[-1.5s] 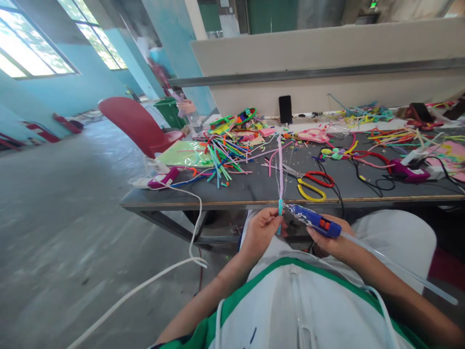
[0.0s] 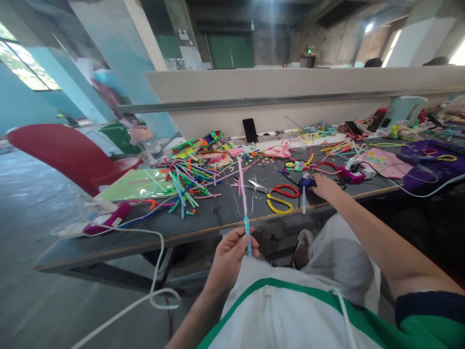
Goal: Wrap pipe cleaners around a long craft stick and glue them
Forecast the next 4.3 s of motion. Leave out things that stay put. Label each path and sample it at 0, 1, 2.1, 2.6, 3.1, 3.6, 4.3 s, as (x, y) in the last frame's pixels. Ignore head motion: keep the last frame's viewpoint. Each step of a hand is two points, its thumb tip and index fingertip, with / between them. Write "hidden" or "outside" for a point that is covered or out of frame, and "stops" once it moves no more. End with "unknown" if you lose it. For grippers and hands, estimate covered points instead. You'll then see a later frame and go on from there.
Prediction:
lilac and teal wrapped craft stick: (245, 204) (249, 201) (278, 221) (281, 218) (270, 217) (270, 220) (257, 229)
left hand: (250, 236)/(253, 230) (252, 234)/(257, 231) (270, 251)/(272, 249) (243, 217)/(245, 206) (256, 197)/(261, 194) (253, 196)/(257, 192) (242, 211)/(252, 201)
right hand: (310, 187)/(314, 179) (273, 208)/(269, 204) (301, 187)/(295, 184) (283, 190)/(280, 189) (269, 196)/(266, 194) (267, 196)/(263, 196) (261, 191)/(263, 190)

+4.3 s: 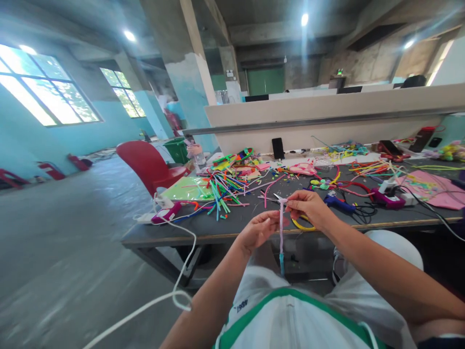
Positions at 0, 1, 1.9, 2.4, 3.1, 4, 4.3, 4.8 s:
left hand: (269, 219)/(278, 213) (281, 217)/(283, 219) (275, 210)/(278, 216) (276, 212)/(277, 217) (281, 217)/(278, 223) (281, 217)/(282, 223) (276, 220)/(281, 217) (274, 212)/(274, 212)
right hand: (287, 204)/(288, 203) (282, 206)/(279, 205) (283, 213)/(279, 215) (284, 214)/(280, 216) (285, 219)/(280, 220) (289, 221)/(285, 222) (290, 219)/(289, 219) (291, 204)/(286, 194)

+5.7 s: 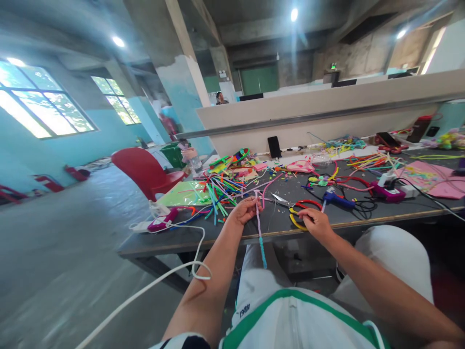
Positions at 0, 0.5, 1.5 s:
right hand: (306, 216)/(298, 215) (304, 218)/(297, 217) (274, 253)/(273, 252)

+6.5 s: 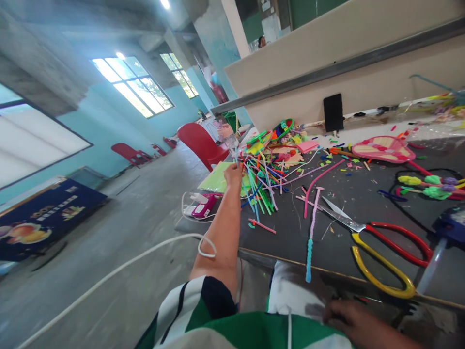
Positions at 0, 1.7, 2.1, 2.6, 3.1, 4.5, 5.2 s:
lilac and teal wrapped craft stick: (312, 233) (312, 233) (336, 240) (311, 283) (306, 311) (315, 304) outside
light blue pipe cleaner: (237, 150) (388, 304) (382, 315) outside outside outside outside
right hand: (329, 321)/(324, 329) (390, 259)/(384, 251) (376, 260)/(370, 247) (346, 307)/(340, 272) (342, 325)/(329, 309) (354, 338)/(340, 318) outside/(329, 337)

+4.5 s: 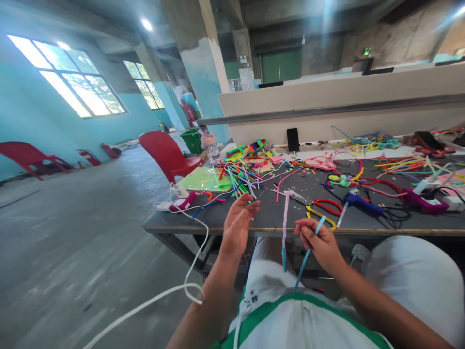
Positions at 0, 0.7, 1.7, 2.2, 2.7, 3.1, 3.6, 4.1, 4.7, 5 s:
lilac and teal wrapped craft stick: (285, 231) (280, 241) (287, 236) (285, 254) (288, 259) (285, 265) (281, 263) (287, 260) stops
light blue pipe cleaner: (308, 251) (307, 259) (373, 207) (366, 209) (365, 207) (374, 210) (367, 212) stops
left hand: (244, 212)/(247, 198) (281, 206)/(283, 200) (303, 224)/(310, 219) (300, 219)/(307, 215) (304, 222)/(305, 225) (305, 224)/(305, 229) (302, 223)/(301, 225) (307, 225)/(307, 229) (307, 228)/(309, 233) (308, 232)/(309, 236)
right hand: (304, 228)/(298, 224) (301, 237)/(293, 232) (327, 207)/(320, 208) (326, 210)/(319, 210) (323, 210)/(318, 211) (323, 212)/(316, 212) (323, 213)/(318, 213) (326, 213)/(321, 215) (328, 217)/(323, 221) (328, 218)/(322, 223)

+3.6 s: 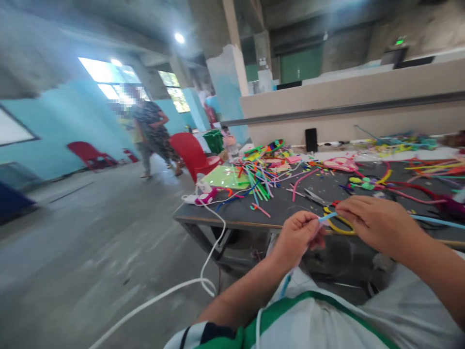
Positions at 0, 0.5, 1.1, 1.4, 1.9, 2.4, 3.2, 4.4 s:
lilac and teal wrapped craft stick: (299, 258) (306, 256) (307, 256) (305, 257) (319, 239) (319, 235) (318, 243) (311, 250)
light blue pipe cleaner: (394, 215) (391, 214) (393, 213) (390, 215) (323, 233) stops
left hand: (321, 221)/(320, 223) (326, 224)/(326, 228) (327, 227)/(328, 232) (327, 231)/(328, 235) (323, 233)/(323, 238) (319, 229)/(318, 232) (323, 229)/(318, 230) (320, 232)/(321, 234)
right hand: (343, 214)/(338, 213) (347, 214)/(341, 216) (349, 217)/(344, 222) (349, 219)/(343, 223) (323, 227)/(324, 235) (317, 229)/(322, 241) (325, 229)/(324, 231) (326, 233)/(325, 234)

